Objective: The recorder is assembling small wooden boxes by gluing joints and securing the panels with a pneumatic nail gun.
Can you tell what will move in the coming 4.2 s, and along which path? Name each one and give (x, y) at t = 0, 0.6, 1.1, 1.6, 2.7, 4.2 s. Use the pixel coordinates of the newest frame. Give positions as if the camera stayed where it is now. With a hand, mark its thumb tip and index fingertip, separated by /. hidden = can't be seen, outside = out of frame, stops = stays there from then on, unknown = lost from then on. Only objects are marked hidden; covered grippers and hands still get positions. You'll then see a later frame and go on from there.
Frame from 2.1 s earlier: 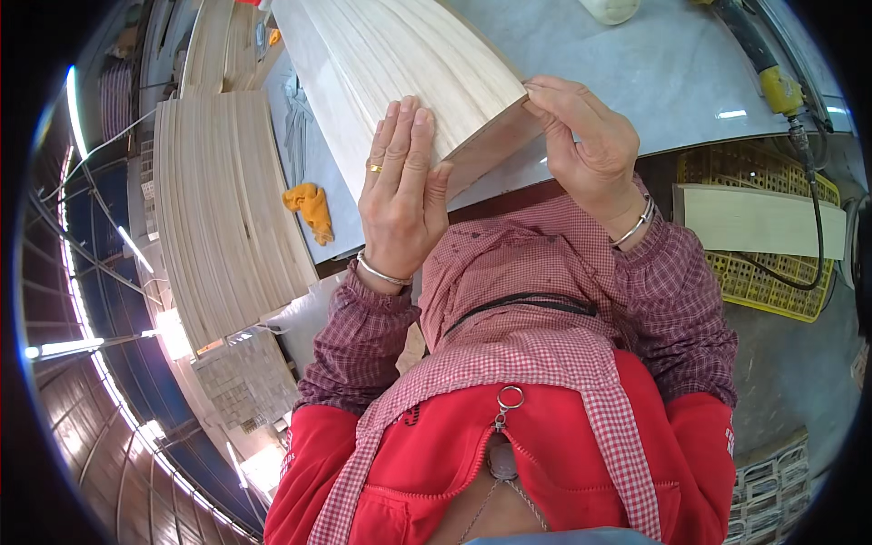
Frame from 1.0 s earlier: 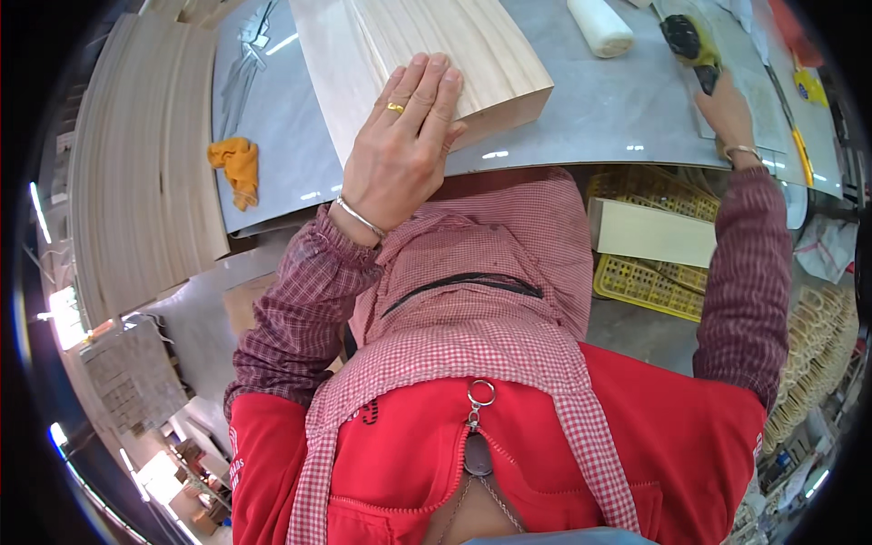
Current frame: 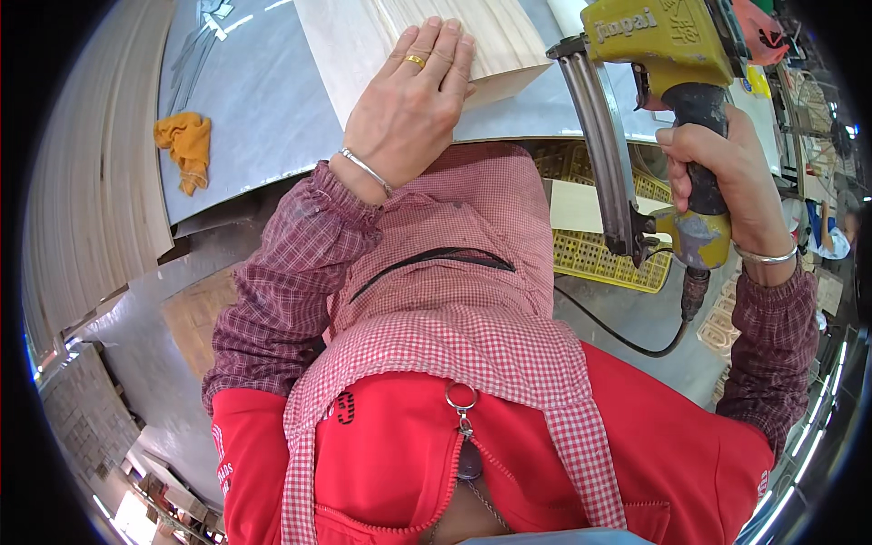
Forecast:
yellow pneumatic nail gun: (674, 95) (675, 86) (667, 84) (651, 83) (597, 72) (624, 72)
right hand: (673, 138)/(656, 130) (672, 131)/(655, 124) (663, 143)/(646, 131) (649, 141)/(631, 131) (593, 146)/(587, 137) (630, 146)/(625, 131)

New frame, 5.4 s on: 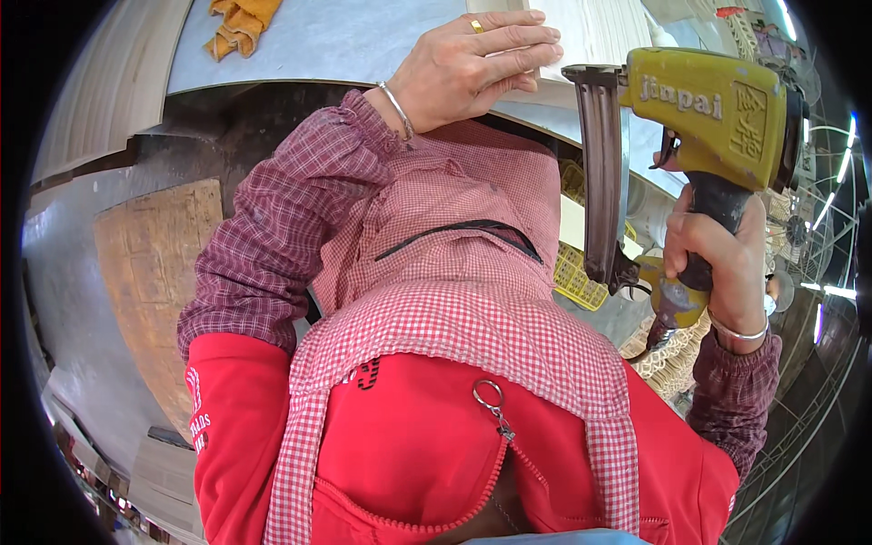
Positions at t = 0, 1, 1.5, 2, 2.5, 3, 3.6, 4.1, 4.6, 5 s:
open-sided wooden box: (579, 34) (575, 46) (576, 47) (582, 58) (599, 1) outside (572, 46) (671, 28) (728, 5) (603, 12)
yellow pneumatic nail gun: (702, 163) (690, 170) (714, 201) (710, 223) (698, 162) (688, 139) (714, 175) stops
left hand: (534, 66)/(563, 51) (534, 77)/(562, 60) (539, 87)/(552, 47) (489, 77)/(528, 57) (500, 112)/(525, 77) (484, 113)/(519, 82) (473, 102)/(485, 67) (588, 3)/outside unknown
right hand: (680, 221)/(675, 221) (667, 230)/(661, 210) (693, 235)/(688, 222) (693, 229)/(690, 227) (677, 182)/(689, 172) (667, 155)/(689, 150) (627, 143)/(630, 129) (727, 132)/(719, 111) (779, 125)/(773, 100) (647, 125)/(651, 113)

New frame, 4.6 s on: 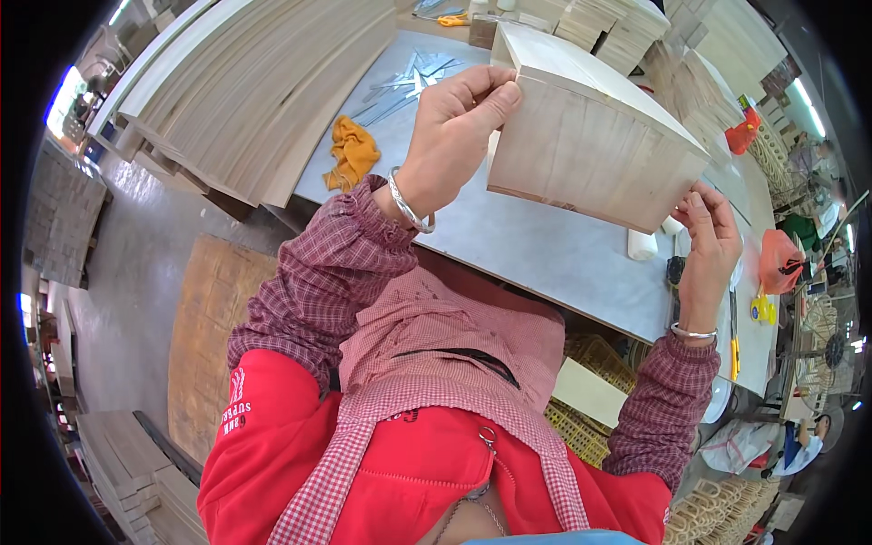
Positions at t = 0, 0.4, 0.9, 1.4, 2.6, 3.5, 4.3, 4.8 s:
open-sided wooden box: (593, 129) (559, 174) (556, 199) (561, 192) (543, 201) (531, 208) (558, 206) (550, 235)
left hand: (516, 91)/(528, 85) (472, 208)/(476, 199) (484, 249)/(478, 222) (487, 245)/(488, 216) (537, 206)/(564, 202) (496, 206)/(486, 150) (494, 239)/(483, 217) (466, 259)/(465, 231)
right hand: (695, 199)/(690, 184) (615, 259)/(619, 249) (595, 283)/(601, 269) (602, 277)/(604, 267) (537, 283)/(524, 279) (573, 253)/(572, 232) (568, 241)/(564, 210) (557, 254)/(559, 231)

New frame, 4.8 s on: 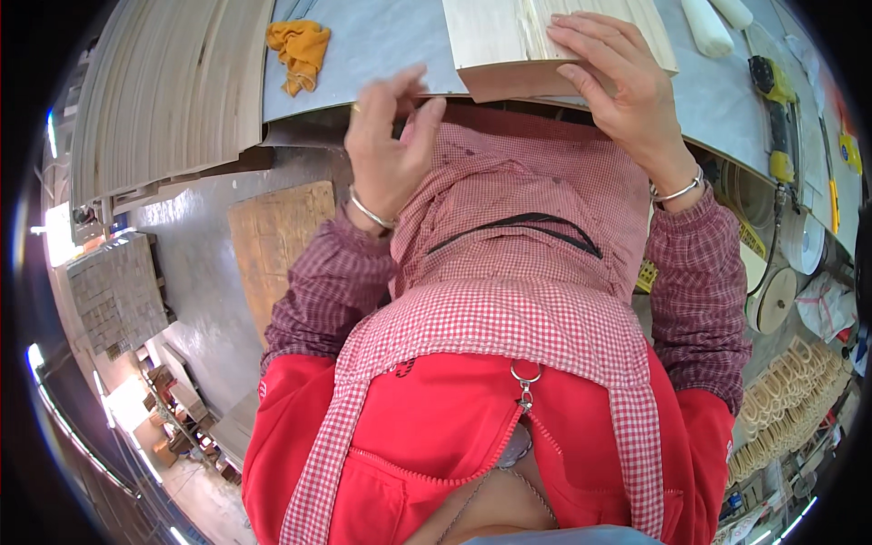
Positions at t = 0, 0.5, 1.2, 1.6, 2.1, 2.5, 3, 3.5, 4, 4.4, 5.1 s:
open-sided wooden box: (545, 38) (564, 37) (559, 38) (553, 36) (555, 45) (531, 31) (539, 16) (537, 17) (540, 20) (547, 1) hidden
yellow pneumatic nail gun: (777, 109) (777, 109) (777, 103) (781, 102) (819, 143) (707, 89) (680, 68) (671, 64) (693, 84) (824, 171) (778, 103)
left hand: (448, 108)/(430, 76) (532, 50)/(543, 24) (518, 59)/(518, 30) (510, 70)/(506, 40) (522, 61)/(512, 36) (531, 68)/(523, 38) (532, 49)/(530, 31) (534, 49)/(532, 30) (519, 69)/(498, 32) (501, 70)/(495, 64) outside
right hand: (570, 62)/(555, 28) (563, 66)/(552, 37) (772, 131)/(792, 121) (777, 123)/(794, 116) (813, 194)/(802, 192) (689, 153)/(692, 176) (667, 143)/(679, 182) (661, 139)/(671, 178) (683, 156)/(693, 189) (815, 185)/(815, 197) (774, 138)/(789, 134)

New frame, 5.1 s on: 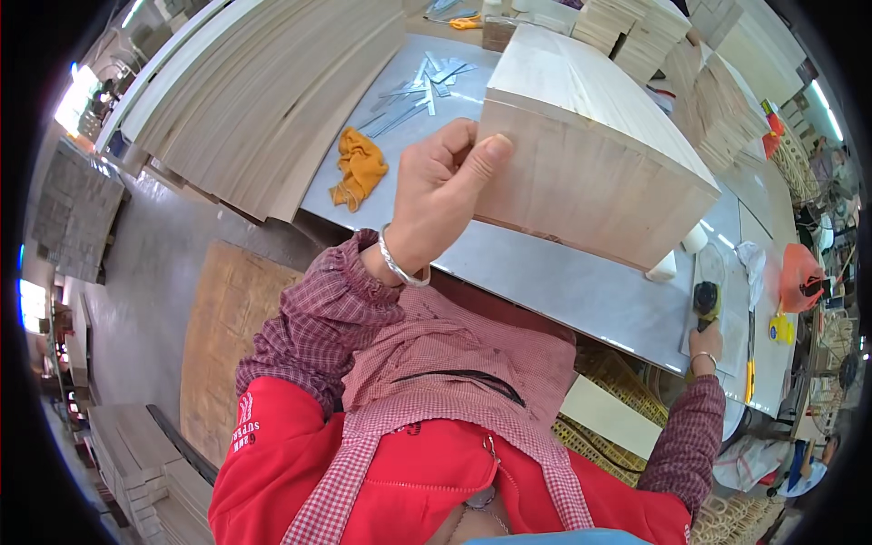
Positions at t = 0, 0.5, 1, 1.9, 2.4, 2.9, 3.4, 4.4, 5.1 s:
open-sided wooden box: (593, 150) (584, 158) (520, 172) (468, 77) (112, 70) (127, 53) (146, 59) (131, 62) (131, 62)
long wooden panel: hidden hidden hidden (153, 46) (153, 46) (153, 46) (153, 46) (189, 56) (210, 44)
left hand: (508, 144)/(503, 157) (486, 160)/(488, 166) (417, 252)/(436, 244) (373, 307)/(311, 220) (89, 147)/(63, 176) (88, 157)/(60, 163) (99, 143)/(76, 138) (134, 127)/(135, 125) (140, 118)/(138, 117)
right hand: (695, 332)/(711, 326) (682, 313)/(706, 311) (628, 249)/(623, 245) (566, 123)/(545, 107) unknown

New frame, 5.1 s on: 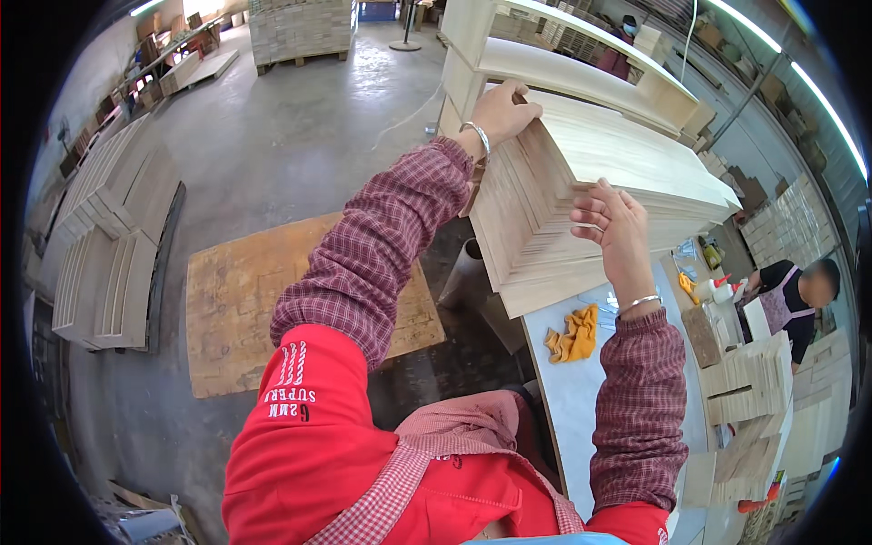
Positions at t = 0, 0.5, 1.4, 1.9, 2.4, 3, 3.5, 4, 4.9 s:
long wooden panel: (627, 153) (651, 249) (662, 377) (662, 377) (662, 377) (662, 377) (632, 389) (644, 418) (621, 415)
short wooden end panel: (699, 480) (699, 480) (699, 480) (693, 476) (695, 474) (705, 475) (601, 530) (592, 476) hidden
left hand: (536, 107)/(523, 94) (576, 199)/(572, 156) (571, 384)/(587, 367) (691, 453)/(697, 437) (691, 456)/(697, 441) (701, 450)/(712, 434) (595, 389)/(593, 378) (660, 386)/(658, 388) (637, 375)/(636, 371)
right hand: (603, 177)/(589, 190) (660, 332)/(656, 319) (647, 482)/(641, 484) (689, 505)/(690, 507) (690, 496)/(687, 501) (694, 509)/(697, 506) outside (599, 507)/(603, 501) unknown

